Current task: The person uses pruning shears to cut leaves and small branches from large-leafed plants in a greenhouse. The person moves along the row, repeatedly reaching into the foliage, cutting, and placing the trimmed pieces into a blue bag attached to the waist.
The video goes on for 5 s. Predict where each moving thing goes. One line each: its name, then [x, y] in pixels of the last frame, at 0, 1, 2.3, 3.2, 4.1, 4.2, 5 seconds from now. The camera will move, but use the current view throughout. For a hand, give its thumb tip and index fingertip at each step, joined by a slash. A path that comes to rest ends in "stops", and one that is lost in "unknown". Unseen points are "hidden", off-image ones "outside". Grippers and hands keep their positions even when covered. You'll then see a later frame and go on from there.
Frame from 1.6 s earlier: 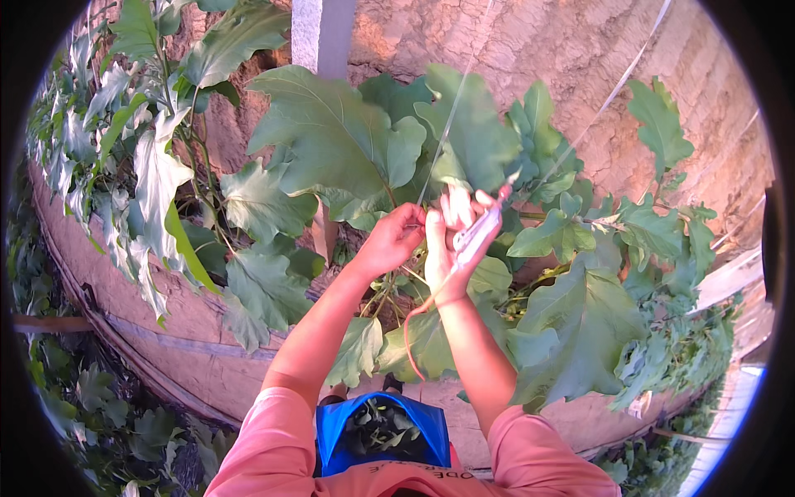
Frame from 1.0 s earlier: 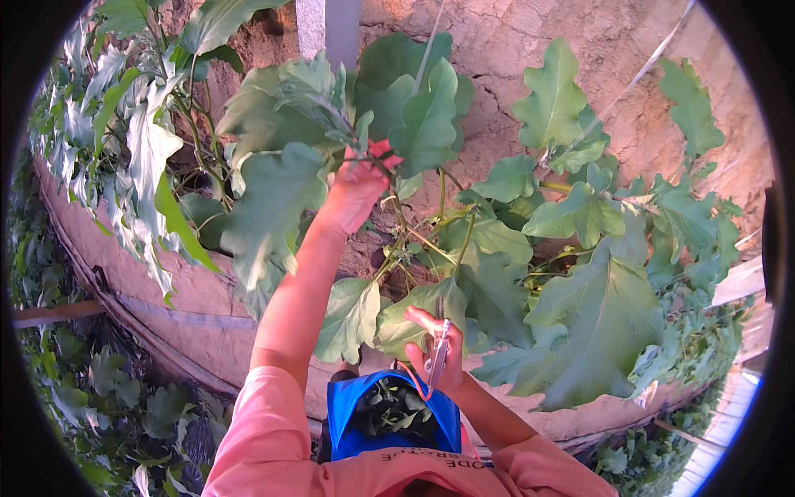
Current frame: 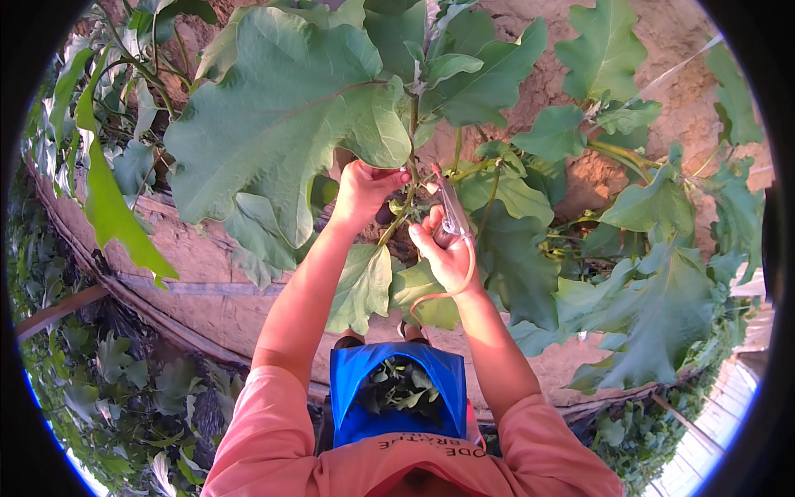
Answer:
metal spray gun with orange hose: [452, 211] [427, 219] [553, 339] [546, 241] [571, 272] [568, 337] [658, 37]
left hand: [407, 178]/[402, 159] [399, 155]/[404, 158] [469, 304]/[490, 298] [518, 184]/[516, 163] [520, 170]/[523, 158] [550, 191]/[563, 159] [526, 124]/[524, 109]
right hand: [411, 231]/[428, 190] [396, 237]/[405, 209] [520, 332]/[541, 296] [525, 223]/[529, 230] [533, 262]/[557, 226] [547, 298]/[575, 263] [662, 42]/[643, 16]

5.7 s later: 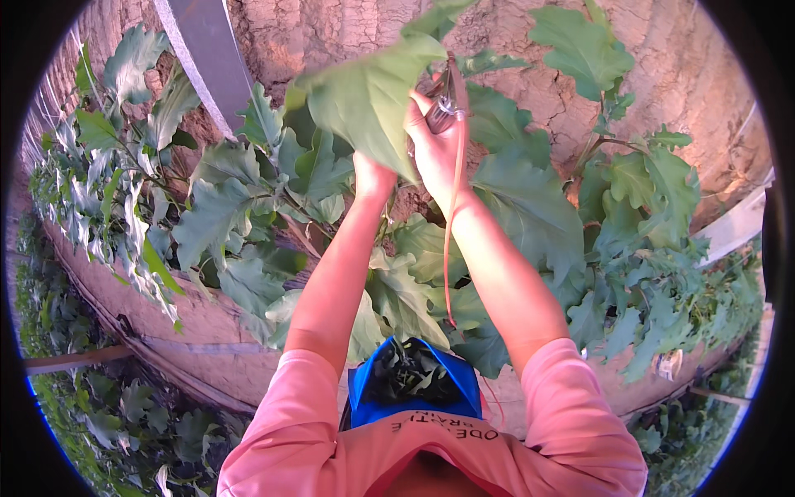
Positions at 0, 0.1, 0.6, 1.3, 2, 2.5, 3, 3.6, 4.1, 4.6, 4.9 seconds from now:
metal spray gun with orange hose: [447, 102] [461, 116] [515, 274] [529, 364] [568, 406] [596, 437] [618, 435] [619, 432] [624, 421] [625, 409] [629, 391]
small green leafy shoot: hidden hidden hidden hidden hidden hidden hidden [582, 213] [580, 285] [571, 347] [563, 378]
left hand: [404, 142]/[404, 135] [413, 153]/[420, 145] [365, 170]/[380, 152] [362, 173]/[364, 165] [455, 372]/[474, 356] [556, 291]/[545, 259] [549, 245]/[546, 239] [603, 224]/[599, 236] [564, 256]/[572, 250] [576, 269]/[575, 276] [552, 380]/[570, 363]
right hand: [396, 109]/[421, 87] [426, 100]/[462, 83] [464, 252]/[495, 214] [502, 355]/[524, 328] [552, 395]/[567, 374] [587, 429]/[592, 417] [611, 426]/[619, 416] [609, 425]/[619, 412] [614, 415]/[621, 400] [612, 404]/[621, 388] [613, 387]/[624, 367]

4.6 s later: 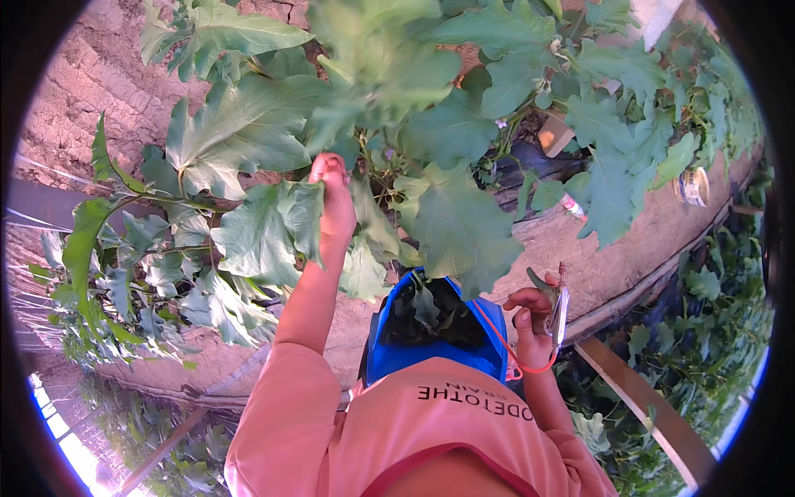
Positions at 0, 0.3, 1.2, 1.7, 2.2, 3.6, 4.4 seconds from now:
metal spray gun with orange hose: [558, 312] [538, 286] [446, 148] [450, 146] [431, 158] [327, 106] [499, 233]
small green leafy shoot: [380, 251] [409, 290] hidden hidden hidden hidden hidden
left hand: [328, 157]/[336, 164] [385, 298]/[419, 265] [404, 162]/[392, 144] [416, 153]/[396, 140] [397, 144]/[399, 142] [296, 82]/[302, 82] [351, 153]/[356, 149]
right hand: [519, 310]/[544, 275] [490, 287]/[517, 245] [432, 169]/[430, 150] [433, 166]/[431, 151] [423, 179]/[418, 163] [315, 140]/[313, 111] [466, 250]/[464, 209]

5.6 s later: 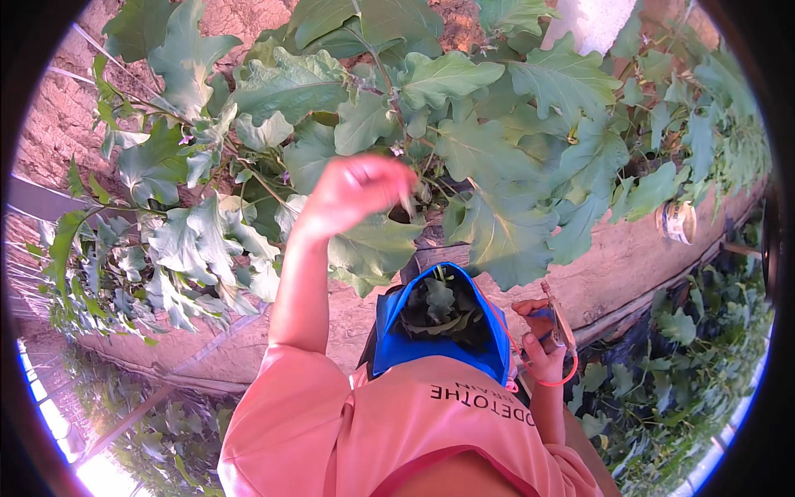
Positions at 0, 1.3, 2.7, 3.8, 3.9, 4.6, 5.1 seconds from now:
metal spray gun with orange hose: [559, 323] [604, 223] [318, 485] outside outside outside outside
left hand: [397, 199]/[407, 185] [455, 127]/[446, 99] [410, 480]/[398, 485] outside outside outside outside
right hand: [524, 336]/[531, 306] [591, 241]/[584, 213] [339, 493]/[315, 477] outside outside outside outside

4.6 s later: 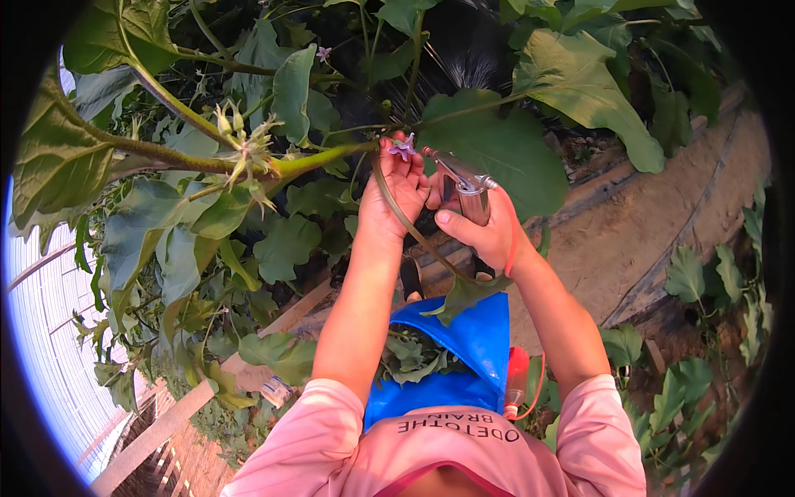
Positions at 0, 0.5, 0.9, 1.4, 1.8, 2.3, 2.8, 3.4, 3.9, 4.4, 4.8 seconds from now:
metal spray gun with orange hose: [465, 184] [486, 190] [615, 318] [602, 384] [576, 422] [378, 494] [119, 406] [106, 361] [88, 279] [104, 205] [146, 54]
left hand: [381, 139]/[397, 135] [397, 145]/[409, 138] [368, 275]/[380, 271] [276, 149]/[275, 100] [293, 318]/[298, 325] [308, 368]/[312, 357] [218, 314]/[214, 299] [265, 39]/[264, 35] [212, 41]/[218, 29] [158, 134]/[167, 119] outside
right hand: [438, 216]/[436, 175] [455, 219]/[457, 174] [561, 335]/[580, 276] [554, 401]/[596, 352] [526, 429]/[574, 389] [342, 468]/[355, 452] [127, 379]/[96, 330] [120, 350]/[116, 301] [97, 269]/[104, 235] [108, 209]/[127, 159] [149, 58]/[164, 25]

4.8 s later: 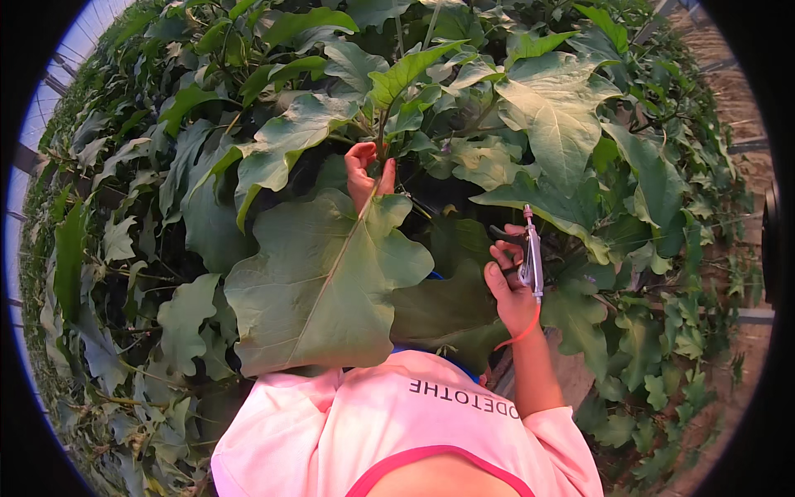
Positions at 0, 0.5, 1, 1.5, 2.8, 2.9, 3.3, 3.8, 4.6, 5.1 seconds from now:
metal spray gun with orange hose: [532, 258] [439, 62] [444, 132] [416, 82] [481, 143] [456, 182] [370, 137] [457, 225] [456, 249] [444, 259]
left hand: [393, 160]/[364, 144] [390, 100]/[388, 100] [380, 140]/[378, 137] [395, 147]/[389, 143] [390, 130]/[382, 119] [390, 148]/[389, 131] [369, 132]/[373, 129] [375, 163]/[366, 137] [382, 152]/[389, 145] [381, 139]/[388, 129]
right hand: [485, 263]/[507, 228] [381, 60]/[425, 35] [393, 112]/[441, 83] [384, 98]/[426, 66] [423, 114]/[445, 105] [423, 144]/[447, 133] [344, 131]/[378, 93] [425, 227]/[447, 213] [436, 242]/[447, 237] [422, 246]/[443, 238]

